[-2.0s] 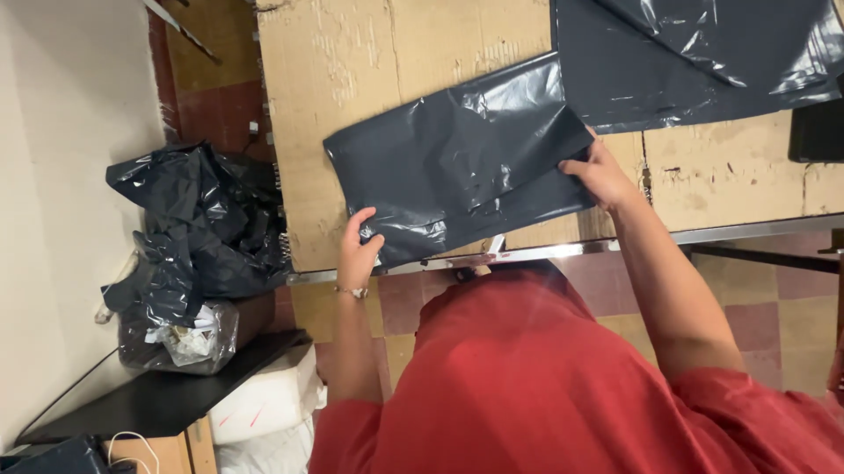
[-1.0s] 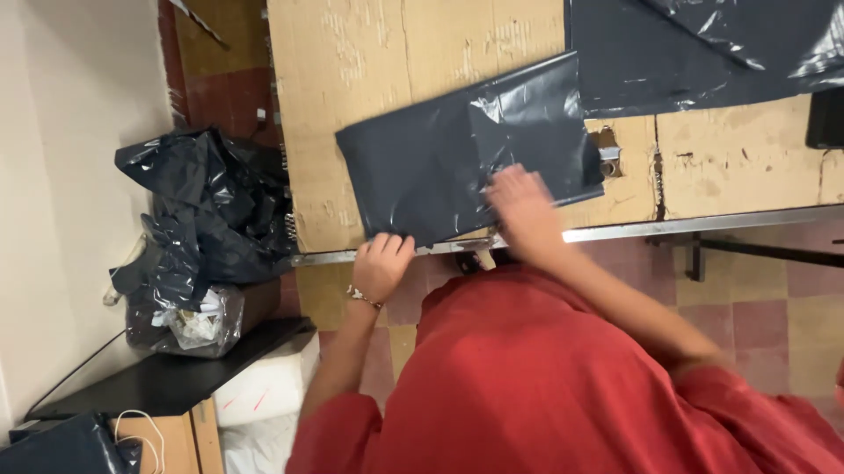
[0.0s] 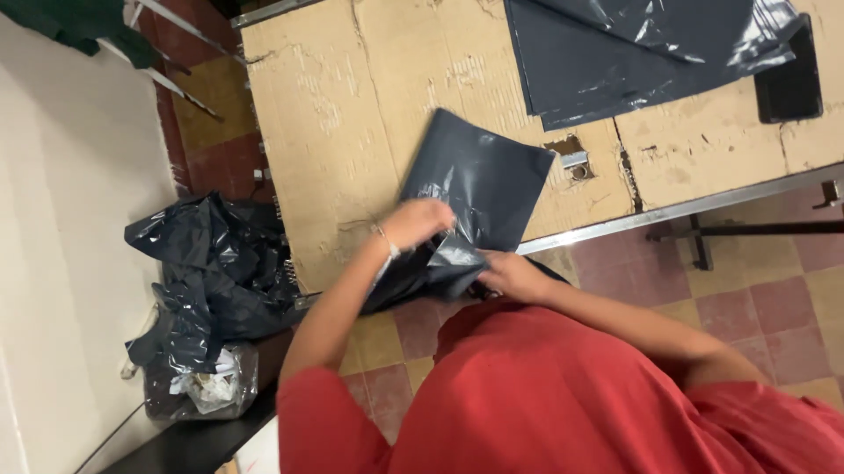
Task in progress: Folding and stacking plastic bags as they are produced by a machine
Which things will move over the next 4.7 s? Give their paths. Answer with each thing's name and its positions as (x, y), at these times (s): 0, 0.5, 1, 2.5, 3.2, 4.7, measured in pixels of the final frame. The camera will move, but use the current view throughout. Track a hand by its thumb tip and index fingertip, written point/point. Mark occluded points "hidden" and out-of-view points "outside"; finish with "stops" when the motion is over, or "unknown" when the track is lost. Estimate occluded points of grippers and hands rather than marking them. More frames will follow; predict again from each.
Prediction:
dark grey plastic bag: (462, 211) (432, 199) (418, 166) stops
dark grey plastic bag: (640, 53) (640, 53) outside outside (731, 43) (651, 50)
left hand: (451, 225)/(451, 231) (369, 180)/(357, 175) (675, 39)/(691, 22) (609, 103)/(613, 46) (672, 81)/(709, 47) (477, 24)/(533, 24)
right hand: (476, 274)/(472, 264) (578, 176)/(570, 176) outside outside outside outside

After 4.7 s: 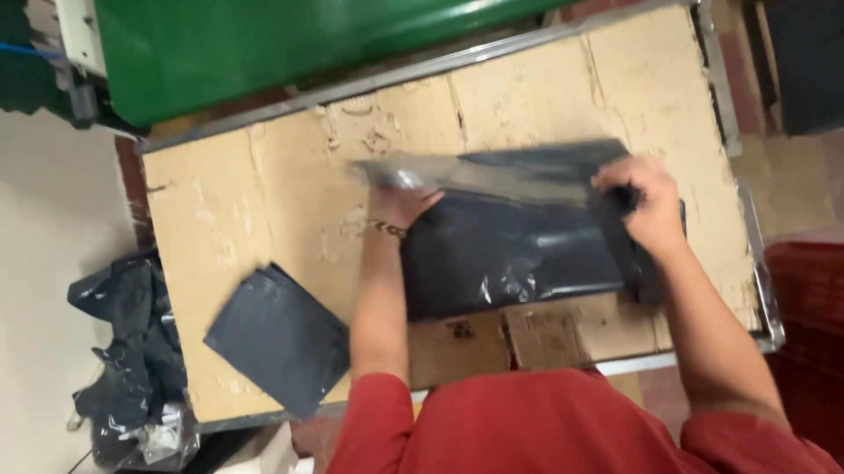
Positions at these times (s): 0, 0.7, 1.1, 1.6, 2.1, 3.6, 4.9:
dark grey plastic bag: (514, 230) (516, 243) (544, 257) (567, 292) (285, 336) hidden hidden
dark grey plastic bag: hidden hidden hidden hidden hidden outside (257, 260)
left hand: (365, 163)/(425, 162) (472, 341)/(460, 331) (474, 205)/(488, 242) (510, 284)/(505, 279) (242, 307)/(218, 298) (266, 144)/(288, 143) (307, 359)/(315, 355)
right hand: (584, 194)/(596, 183) (486, 330)/(472, 295) (562, 324)/(555, 314) (585, 308)/(584, 307) (326, 367)/(331, 357) (532, 184)/(510, 174) (363, 231)/(356, 240)

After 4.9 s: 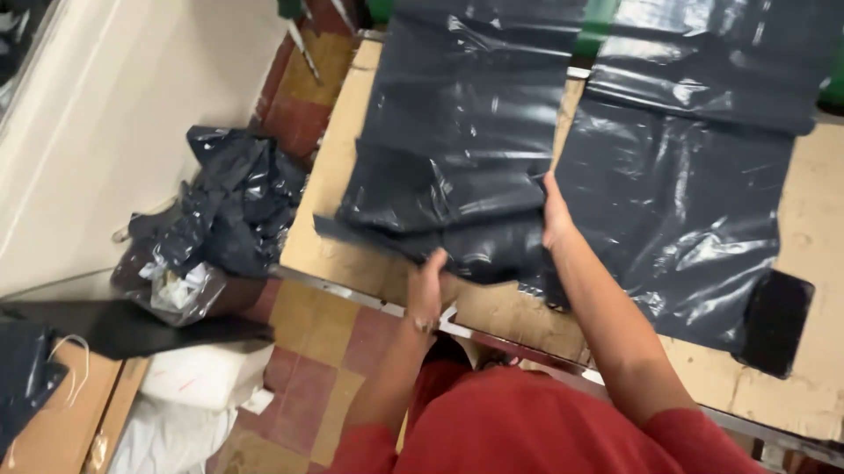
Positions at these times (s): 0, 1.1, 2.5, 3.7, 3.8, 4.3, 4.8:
dark grey plastic bag: (455, 145) (413, 196) (456, 139) (438, 184) (437, 181) (435, 211) (459, 242)
left hand: (448, 243)/(435, 254) (336, 267)/(329, 243) (384, 103)/(368, 96) (357, 139)/(357, 141) (363, 164)/(344, 147) (382, 289)/(373, 284) (418, 209)/(405, 214)
right hand: (544, 172)/(516, 184) (483, 279)/(495, 249) (540, 81)/(564, 67) (520, 243)/(515, 232) (531, 256)/(519, 238) (407, 282)/(405, 245) (482, 279)/(470, 279)

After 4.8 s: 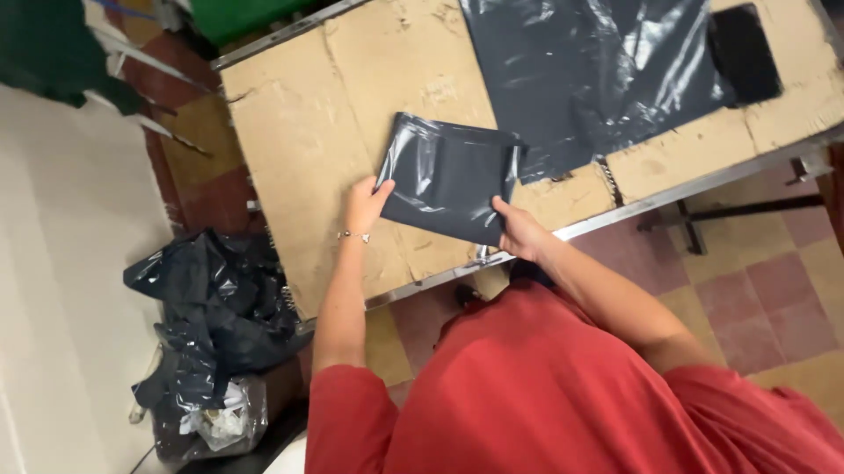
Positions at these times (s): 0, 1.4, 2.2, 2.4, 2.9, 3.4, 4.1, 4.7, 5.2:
dark grey plastic bag: (448, 178) (391, 200) stops
dark grey plastic bag: (593, 76) (570, 14) (532, 50) (527, 62) (535, 57) (537, 52) (550, 105) (613, 129) (651, 105)
left hand: (390, 181)/(383, 194) (545, 158)/(550, 125) outside (447, 44)/(440, 56) (551, 40)/(530, 6) (534, 30)/(530, 19) (502, 122)/(471, 104) (583, 93)/(592, 115) (602, 79)/(579, 68)
right hand: (491, 195)/(479, 204) outside outside outside outside outside (679, 132)/(656, 90) (640, 172)/(638, 189) (692, 134)/(679, 143)

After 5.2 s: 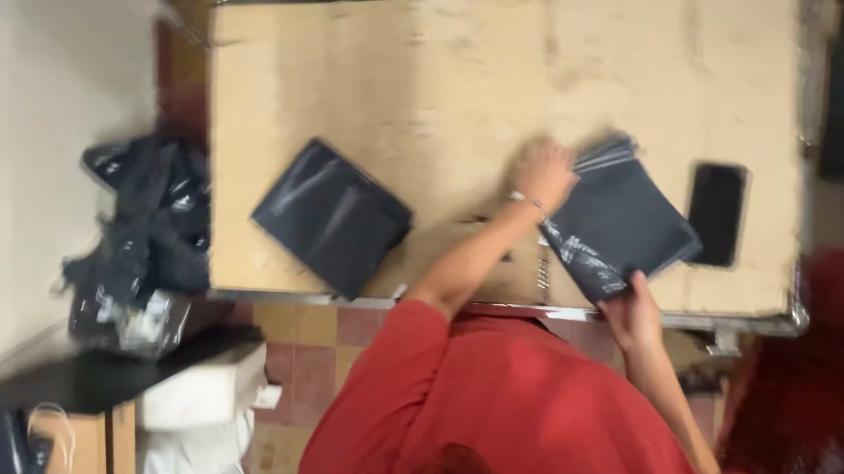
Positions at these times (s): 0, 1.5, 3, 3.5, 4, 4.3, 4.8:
dark grey plastic bag: (617, 217) (509, 367) outside outside outside stops
left hand: (577, 178)/(562, 157) (487, 381)/(493, 366) (635, 381)/(629, 377) (521, 299)/(523, 302) unknown
right hand: (632, 265)/(620, 265) (553, 388)/(551, 351) outside outside outside (626, 261)/(654, 252) (497, 225)/(526, 208)

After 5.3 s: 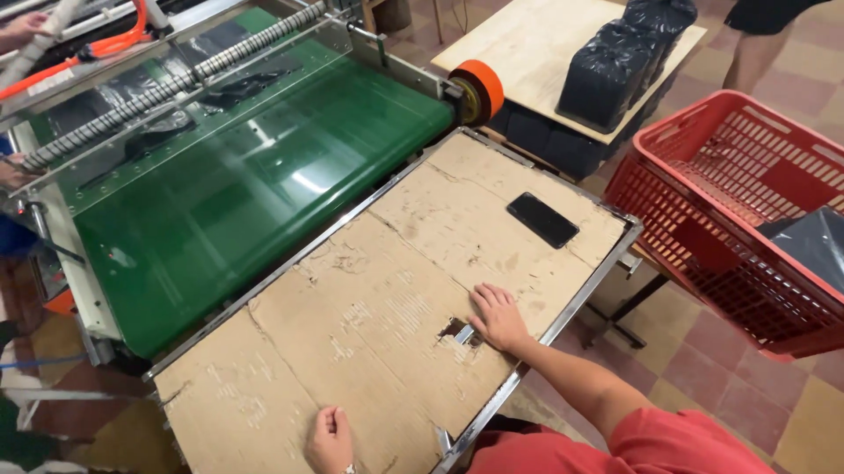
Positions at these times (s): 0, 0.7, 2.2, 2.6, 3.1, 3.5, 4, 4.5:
dark grey plastic bag: hidden hidden (235, 286) (316, 406) (261, 338) (283, 331) (279, 336) (295, 366)
dark grey plastic bag: hidden hidden (376, 188) (408, 230) stops
left hand: (337, 407)/(335, 406) (329, 407)/(327, 406) (273, 382)/(289, 394) outside (199, 385)/(170, 387) (266, 473)/outside outside outside
right hand: (466, 316)/(471, 291) (461, 312)/(462, 288) (463, 253)/(460, 262) (419, 358)/(406, 347) (333, 295)/(339, 288) (392, 342)/(398, 320) (382, 328)/(368, 305) (347, 324)/(351, 292)

